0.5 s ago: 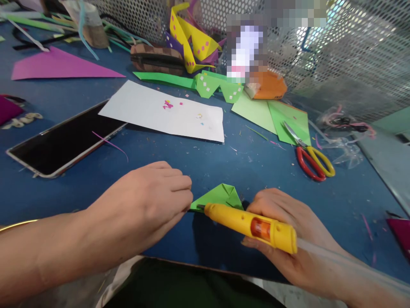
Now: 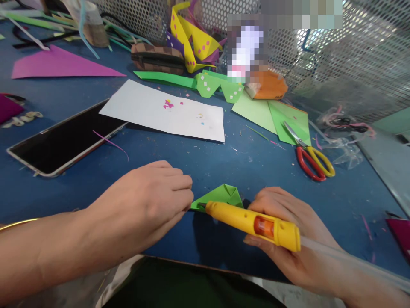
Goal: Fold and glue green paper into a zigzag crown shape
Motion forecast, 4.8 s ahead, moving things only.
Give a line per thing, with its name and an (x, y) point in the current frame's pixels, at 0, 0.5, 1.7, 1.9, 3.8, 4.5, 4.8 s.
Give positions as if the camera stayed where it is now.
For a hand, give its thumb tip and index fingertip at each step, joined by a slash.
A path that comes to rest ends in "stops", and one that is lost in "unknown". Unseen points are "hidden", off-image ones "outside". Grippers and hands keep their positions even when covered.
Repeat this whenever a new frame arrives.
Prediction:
yellow hot glue gun: (257, 225) (253, 227) (255, 224) (255, 224) hidden (361, 149) (361, 149)
folded green zigzag paper: (224, 195) (223, 195) (223, 195) (223, 195) (241, 207) (265, 216) (263, 218)
left hand: (190, 201)/(180, 218) (191, 200)/(182, 217) (191, 200)/(182, 217) (188, 198)/(183, 212) (189, 190)/(176, 194) (190, 196)/(180, 197) (192, 204)/(190, 208)

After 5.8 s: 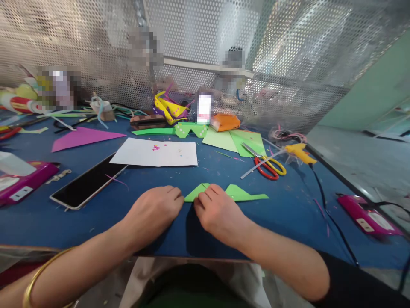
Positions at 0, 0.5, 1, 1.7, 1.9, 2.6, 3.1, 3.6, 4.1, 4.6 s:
folded green zigzag paper: (229, 194) (229, 181) (211, 181) (212, 180) (217, 183) (219, 179) (220, 181) (220, 181) (221, 183) (227, 183)
left hand: (173, 202)/(179, 210) (189, 188)/(186, 188) (184, 186)/(188, 186) (183, 186)/(187, 185) unknown
right hand: (199, 202)/(200, 208) (212, 201)/(201, 192) (214, 197)/(201, 190) (206, 207)/(198, 190) (208, 212)/(198, 193) (207, 209)/(197, 192) (208, 209)/(197, 192) (207, 212)/(196, 192) (207, 209)/(197, 190) (208, 209)/(197, 188)

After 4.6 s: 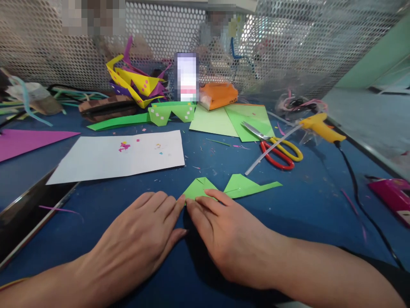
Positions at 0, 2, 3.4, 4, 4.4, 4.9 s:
folded green zigzag paper: (227, 190) (221, 194) (218, 194) (233, 184) (236, 181) (239, 183)
left hand: (182, 225)/(185, 204) (181, 215)/(190, 202) (189, 199)/(170, 195) (228, 202)/(232, 197) (234, 206)/(230, 198) (241, 208)/(241, 197)
right hand: (204, 236)/(184, 207) (239, 189)/(254, 187) (237, 190)/(253, 189) (236, 188)/(249, 187) (246, 185)/(252, 182) (256, 174)/(267, 176)

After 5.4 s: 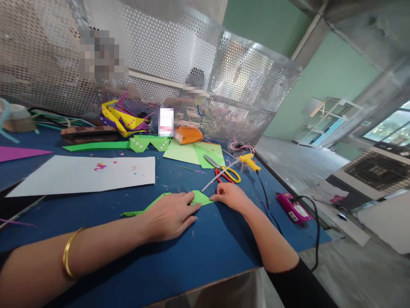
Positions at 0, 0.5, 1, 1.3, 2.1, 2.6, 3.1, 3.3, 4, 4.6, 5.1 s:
folded green zigzag paper: (196, 198) (195, 200) (180, 207) stops
left hand: (196, 218)/(200, 212) (195, 225)/(199, 214) (185, 189)/(179, 188) (177, 171)/(173, 173) (176, 174)/(178, 171) (172, 168)/(177, 171) (170, 169)/(181, 172) (169, 168)/(181, 171) (168, 166)/(182, 170) (171, 165)/(183, 169) (168, 167)/(181, 170)
right hand: (210, 200)/(220, 199) (207, 200)/(218, 200) (204, 177)/(210, 173) (181, 168)/(184, 164) (189, 163)/(188, 169) (181, 175)/(180, 174) (182, 172)/(184, 177) (184, 172)/(186, 174) (186, 169)/(187, 172) (192, 164)/(193, 170) (185, 171)/(186, 175)

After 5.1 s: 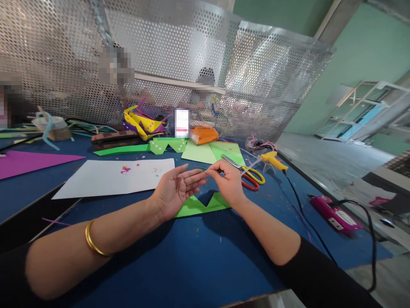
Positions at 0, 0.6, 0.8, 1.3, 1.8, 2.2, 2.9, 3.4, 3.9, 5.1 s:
left hand: (190, 167)/(202, 170) (201, 175)/(199, 170) (201, 176)/(199, 171) (201, 179)/(200, 176) (200, 178)/(200, 173) (198, 173)/(197, 171) (198, 179)/(199, 177) (199, 179)/(199, 176) (197, 174)/(198, 172) (205, 175)/(201, 172)
right hand: (207, 170)/(209, 175) (208, 169)/(207, 170) (204, 173)/(202, 175) (203, 177)/(204, 183) (202, 175)/(207, 181) (206, 172)/(208, 179) (204, 177)/(203, 182) (203, 178)/(203, 184) (210, 168)/(213, 174) (207, 170)/(206, 173)

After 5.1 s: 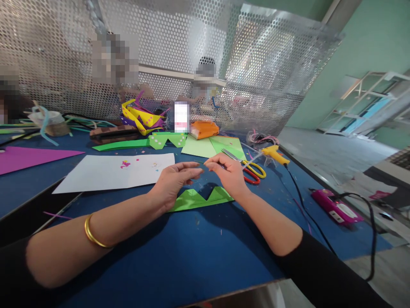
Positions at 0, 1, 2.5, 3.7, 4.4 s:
left hand: (205, 169)/(201, 166) (197, 168)/(202, 168) (198, 168)/(201, 167) (192, 159)/(193, 160) (195, 160)/(190, 165)
right hand: (207, 164)/(206, 167) (205, 166)/(205, 171) (223, 148)/(200, 163) (225, 147)/(201, 160) (226, 148)/(199, 159)

